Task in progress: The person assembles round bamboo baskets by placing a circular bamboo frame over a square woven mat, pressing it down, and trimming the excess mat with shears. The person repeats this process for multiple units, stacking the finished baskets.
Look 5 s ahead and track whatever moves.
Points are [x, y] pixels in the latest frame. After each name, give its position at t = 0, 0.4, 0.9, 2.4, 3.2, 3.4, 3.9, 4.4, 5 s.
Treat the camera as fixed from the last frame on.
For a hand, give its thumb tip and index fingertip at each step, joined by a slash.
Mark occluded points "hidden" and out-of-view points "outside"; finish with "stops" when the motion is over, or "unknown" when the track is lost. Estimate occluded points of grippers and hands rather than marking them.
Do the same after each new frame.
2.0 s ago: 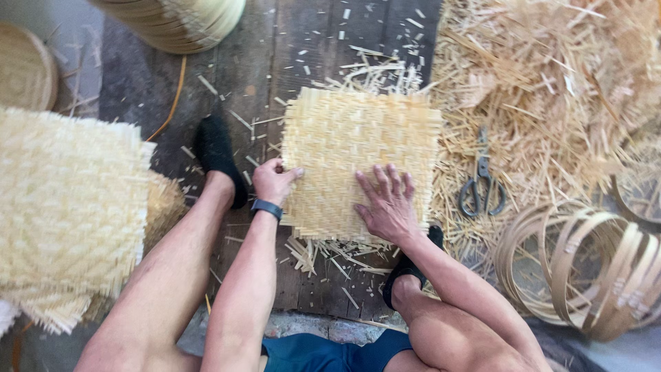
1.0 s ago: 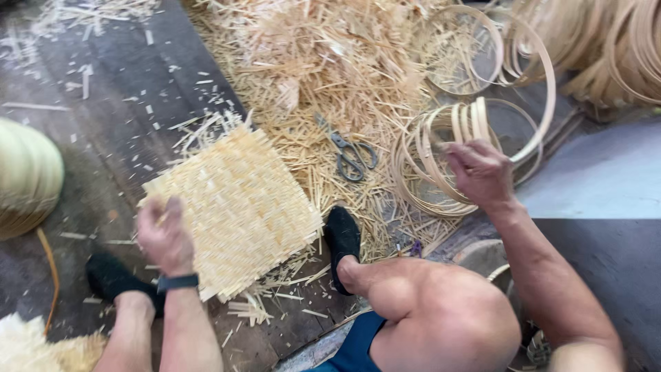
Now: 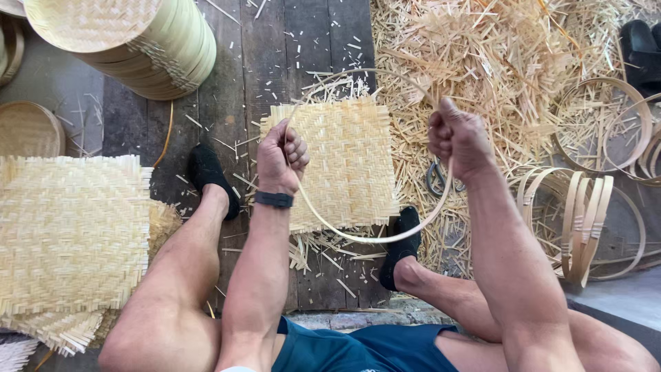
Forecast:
woven bamboo mat: [333, 165] [333, 165] [333, 165] [333, 165] [333, 165] [333, 165] [326, 151] [319, 159] [321, 173]
bamboo hoop: [368, 155] [364, 158] [347, 118] [318, 158] [322, 161] [321, 161] [324, 154] [319, 156] [321, 172]
left hand: [281, 120]/[287, 138] [274, 125]/[277, 144] [259, 141]/[274, 158] [263, 170]/[256, 164] [271, 172]/[268, 172] [271, 174]/[266, 173] [311, 106]/[312, 103] [304, 108]/[303, 119] [302, 119]/[296, 132]
right hand: [444, 103]/[438, 131] [442, 109]/[453, 141] [444, 122]/[415, 137] [370, 153]/[374, 148] [372, 155]/[376, 151] [372, 155]/[377, 150] [300, 209]/[297, 180] [320, 109]/[321, 109] [349, 124]/[351, 142]

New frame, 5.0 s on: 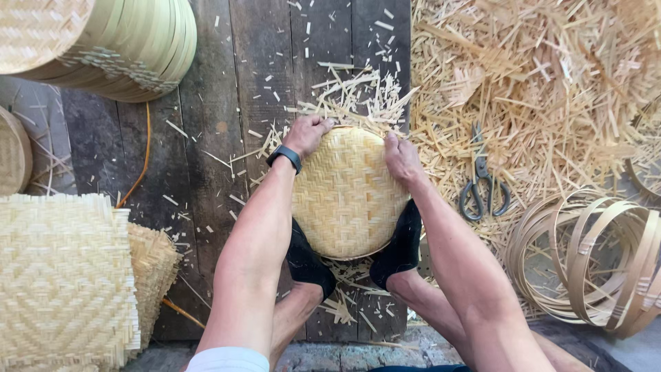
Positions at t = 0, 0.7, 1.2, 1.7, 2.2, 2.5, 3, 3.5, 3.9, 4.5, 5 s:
woven bamboo mat: [349, 192] [351, 201] [356, 193] [348, 180] [334, 193] [349, 191] [344, 209] [354, 219] [348, 212] [345, 209] [342, 207]
bamboo hoop: [349, 193] [351, 202] [355, 195] [348, 181] [334, 194] [349, 194] [344, 210] [354, 220] [348, 213] [345, 210] [342, 207]
round wooden mold: hidden hidden hidden hidden hidden [349, 195] [345, 211] [354, 222] [349, 214] [345, 210] [342, 209]
metal shears: [481, 176] [481, 176] [481, 176] [481, 176] [481, 176] [481, 176] [481, 176] [481, 176] [471, 188] [527, 152] [429, 211]
left hand: [331, 120]/[321, 134] [298, 136]/[300, 150] [290, 143]/[296, 163] [270, 168]/[264, 168] [254, 182]/[269, 178] [258, 180]/[287, 181] [339, 227]/[308, 209] [336, 220]/[323, 195] [384, 209]/[342, 177] [386, 215]/[347, 184] [378, 221]/[353, 186]
right hand: [391, 132]/[390, 149] [413, 151]/[417, 150] [632, 262]/[637, 266] [495, 283]/[495, 281] [415, 182]/[395, 180] [434, 180]/[412, 180] [350, 201]/[342, 171] [412, 200]/[416, 186] [465, 222]/[489, 206] [523, 147]/[534, 164] [421, 227]/[442, 213]

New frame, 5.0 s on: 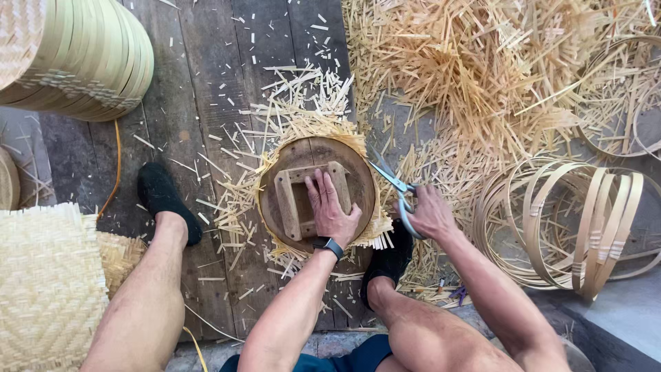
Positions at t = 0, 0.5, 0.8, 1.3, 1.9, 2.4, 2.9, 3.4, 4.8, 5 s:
metal shears: [401, 190] [395, 186] [384, 168] [390, 165] [387, 167] [383, 165] [380, 163] [372, 157] [356, 157] [374, 161]
left hand: [353, 205]/[322, 172] [356, 206]/[325, 173] [355, 210]/[324, 175] [350, 226]/[338, 180] [334, 235]/[340, 191] [353, 211]/[315, 179] [346, 231]/[326, 184] [334, 243]/[330, 194] [341, 235]/[334, 183] [334, 233]/[336, 186]
right hand: [395, 206]/[417, 192] [406, 196]/[418, 193] [396, 175]/[409, 164] [404, 168]/[412, 164] [403, 177]/[411, 164] [398, 169]/[404, 161] [395, 168]/[403, 153] [381, 167]/[398, 150] [375, 166]/[392, 149] [394, 166]/[404, 160]

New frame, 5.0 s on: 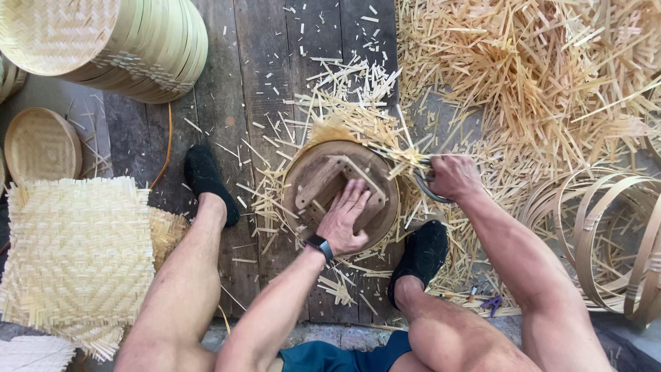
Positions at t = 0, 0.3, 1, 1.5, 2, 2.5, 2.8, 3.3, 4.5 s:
metal shears: [411, 162] [394, 158] [427, 164] [421, 163] [417, 165] [421, 162] [394, 161] [489, 137] [482, 145]
left hand: [364, 230]/[372, 183] [389, 194]/[344, 173] [383, 234]/[366, 187] [363, 249]/[367, 198] [342, 257]/[365, 210] [331, 261]/[360, 221] [324, 249]/[353, 232] [354, 164]/[353, 161] [301, 172]/[296, 171]
right hand: [431, 168]/[442, 164] [407, 173]/[423, 150] [444, 174]/[449, 163] [431, 176]/[446, 159] [430, 180]/[445, 170] [429, 178]/[450, 177] [406, 174]/[418, 158] [475, 161]/[484, 164] [399, 215]/[402, 213]

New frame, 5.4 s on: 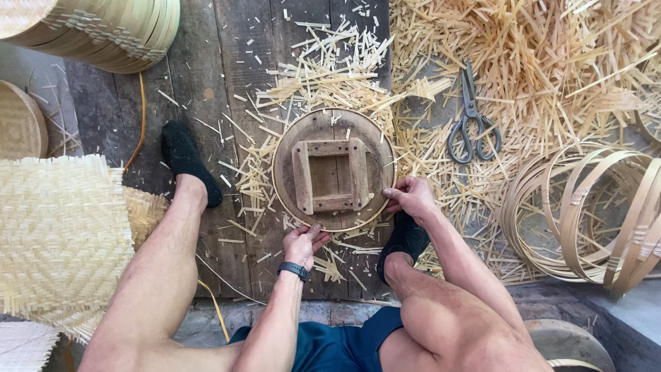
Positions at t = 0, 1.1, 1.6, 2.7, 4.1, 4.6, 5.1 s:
woven bamboo mat: [334, 169] [304, 142] [294, 147] outside outside hidden hidden
bamboo hoop: [334, 169] [304, 142] [294, 147] outside outside hidden hidden
round wooden mold: [334, 170] [409, 197] [366, 168] [334, 163] stops
woven bamboo mat: [58, 234] [58, 234] [58, 234] [58, 234] [50, 229] [271, 120] [341, 161]
left hand: [318, 226]/[316, 228] [245, 156]/[245, 136] [205, 122]/[222, 134] [88, 10]/[115, 2] [132, 239]/[116, 233] [275, 222]/[288, 200] [287, 171]/[274, 172]
right hand: [385, 191]/[391, 193] [469, 196]/[428, 166] [396, 170]/[372, 165] [413, 205]/[414, 201] [381, 206]/[378, 211] [434, 165]/[399, 170] [400, 168]/[403, 160]

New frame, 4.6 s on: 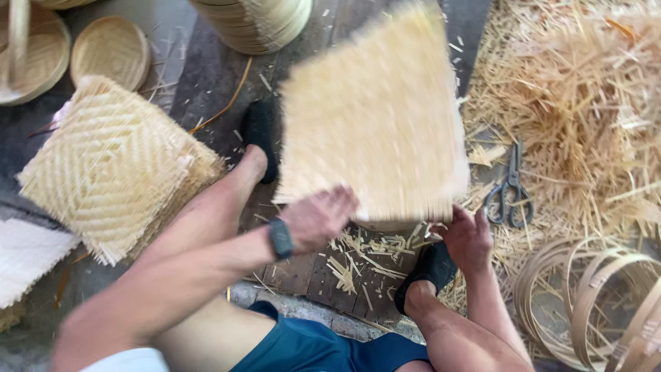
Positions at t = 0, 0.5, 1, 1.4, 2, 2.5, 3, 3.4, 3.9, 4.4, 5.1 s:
woven bamboo mat: [372, 122] [393, 184] [401, 179] [427, 193] [391, 179] [379, 172] [398, 192] stops
bamboo hoop: hidden hidden hidden hidden hidden outside outside [510, 193] [439, 206] [406, 176] [391, 180]
left hand: [336, 209]/[354, 194] [342, 176]/[328, 173] [348, 172]/[334, 170] [406, 225]/[401, 225] [344, 175]/[333, 167] [333, 169]/[312, 148] [336, 136]/[304, 115] [388, 137]/[408, 154] [350, 151]/[348, 170] [326, 144]/[334, 145] [332, 172]/[327, 164]
right hand: [482, 212]/[448, 207] [445, 207]/[448, 202] [389, 213]/[399, 185] [389, 216]/[397, 187] [490, 220]/[512, 206] outside outside [510, 296]/[525, 267] [577, 187]/[560, 222] [489, 195]/[491, 189] [448, 197]/[455, 194]

